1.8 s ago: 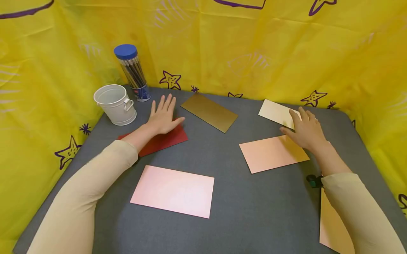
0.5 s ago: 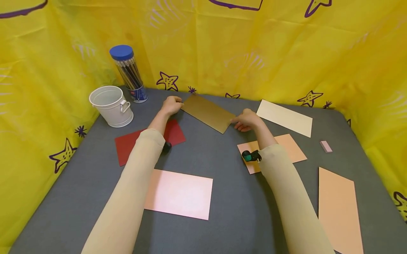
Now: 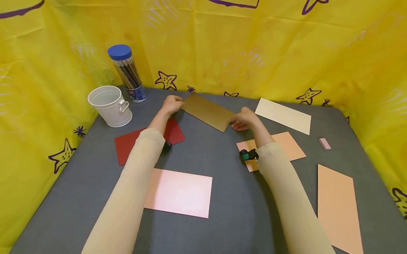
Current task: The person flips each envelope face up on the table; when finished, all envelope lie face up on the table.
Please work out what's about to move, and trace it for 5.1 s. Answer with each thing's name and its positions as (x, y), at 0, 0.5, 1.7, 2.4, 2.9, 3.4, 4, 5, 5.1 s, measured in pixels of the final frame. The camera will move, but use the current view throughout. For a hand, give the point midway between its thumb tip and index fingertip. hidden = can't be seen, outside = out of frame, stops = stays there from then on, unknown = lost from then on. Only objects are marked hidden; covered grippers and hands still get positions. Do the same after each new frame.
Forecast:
gold envelope: (207, 112) (208, 111) (206, 98) (200, 101) (195, 102) (191, 102) stops
left hand: (180, 101) (179, 103) (174, 97) (169, 95) (163, 97) (161, 100) (157, 104) (162, 107) (162, 109)
right hand: (229, 121) (229, 121) (231, 104) (226, 103) (220, 105) (214, 108) (211, 109) (203, 110) (199, 113)

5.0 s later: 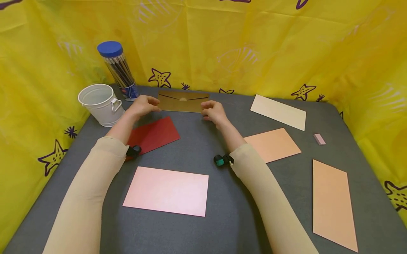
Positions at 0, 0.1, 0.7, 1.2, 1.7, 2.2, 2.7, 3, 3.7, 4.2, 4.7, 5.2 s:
red envelope: (146, 139) (146, 139) (146, 139) (147, 138) (152, 133) (170, 128) (188, 117) (190, 115) (188, 111) (187, 111) (183, 119) (180, 125)
left hand: (156, 105) (156, 108) (146, 128) (146, 129) (154, 121) (153, 119) (152, 116) (154, 117) (152, 111) (149, 108) (149, 114) (147, 119)
right hand: (198, 108) (194, 111) (178, 129) (177, 133) (178, 132) (198, 125) (216, 120) (219, 118) (219, 114) (217, 113) (213, 117) (209, 120)

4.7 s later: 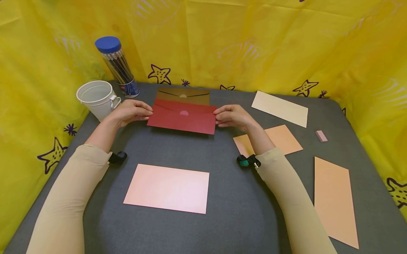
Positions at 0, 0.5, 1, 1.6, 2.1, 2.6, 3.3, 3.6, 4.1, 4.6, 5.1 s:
red envelope: (182, 116) (179, 123) stops
pink envelope: (168, 188) (168, 188) (168, 188) (168, 188) (168, 188) (168, 188) (168, 188) (168, 188) (168, 189) (175, 180) (194, 160)
left hand: (148, 112) (147, 117) (146, 121) (147, 121) (147, 120) (166, 124) (187, 176) (188, 178) (186, 179) (187, 168) (182, 150)
right hand: (213, 114) (209, 117) (206, 119) (207, 119) (207, 119) (202, 127) (200, 167) (201, 175) (202, 181) (205, 168) (224, 148)

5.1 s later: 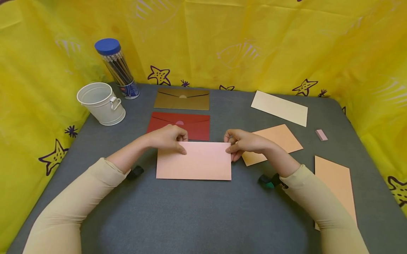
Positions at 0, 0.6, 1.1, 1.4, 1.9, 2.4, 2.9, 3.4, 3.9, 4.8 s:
pink envelope: (194, 160) (208, 145) (212, 137) (210, 129) (209, 122) (207, 118) (205, 123) (201, 132) (189, 149) (175, 159)
left hand: (182, 150) (180, 134) (176, 130) (175, 126) (172, 120) (171, 117) (170, 120) (169, 121) (157, 138) (145, 143)
right hand: (224, 148) (239, 136) (243, 131) (243, 131) (241, 128) (239, 123) (236, 124) (231, 123) (218, 137) (207, 146)

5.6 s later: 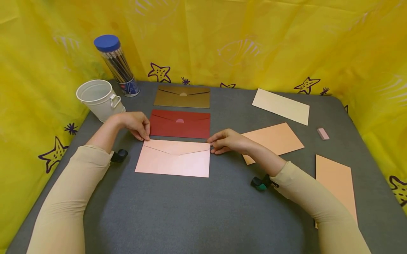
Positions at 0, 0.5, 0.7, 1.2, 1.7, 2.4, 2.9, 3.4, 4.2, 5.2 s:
cream envelope: (281, 107) (281, 107) (281, 107) (281, 107) (281, 107) (281, 107) (281, 107) (282, 107) (282, 107) (274, 100)
left hand: (144, 139) (149, 133) (154, 129) (183, 115) (213, 102) (240, 95) (252, 98) (257, 98) (258, 98) (242, 94)
right hand: (207, 145) (208, 144) (210, 142) (224, 125) (254, 104) (289, 95) (308, 101) (309, 107) (311, 108) (298, 101)

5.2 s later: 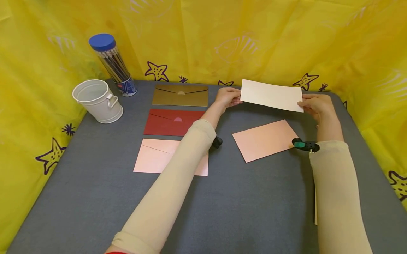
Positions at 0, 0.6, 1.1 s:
cream envelope: (272, 96) (259, 91) (250, 88)
left hand: (240, 91) (225, 89) (215, 88)
right hand: (296, 97) (287, 93) (280, 91)

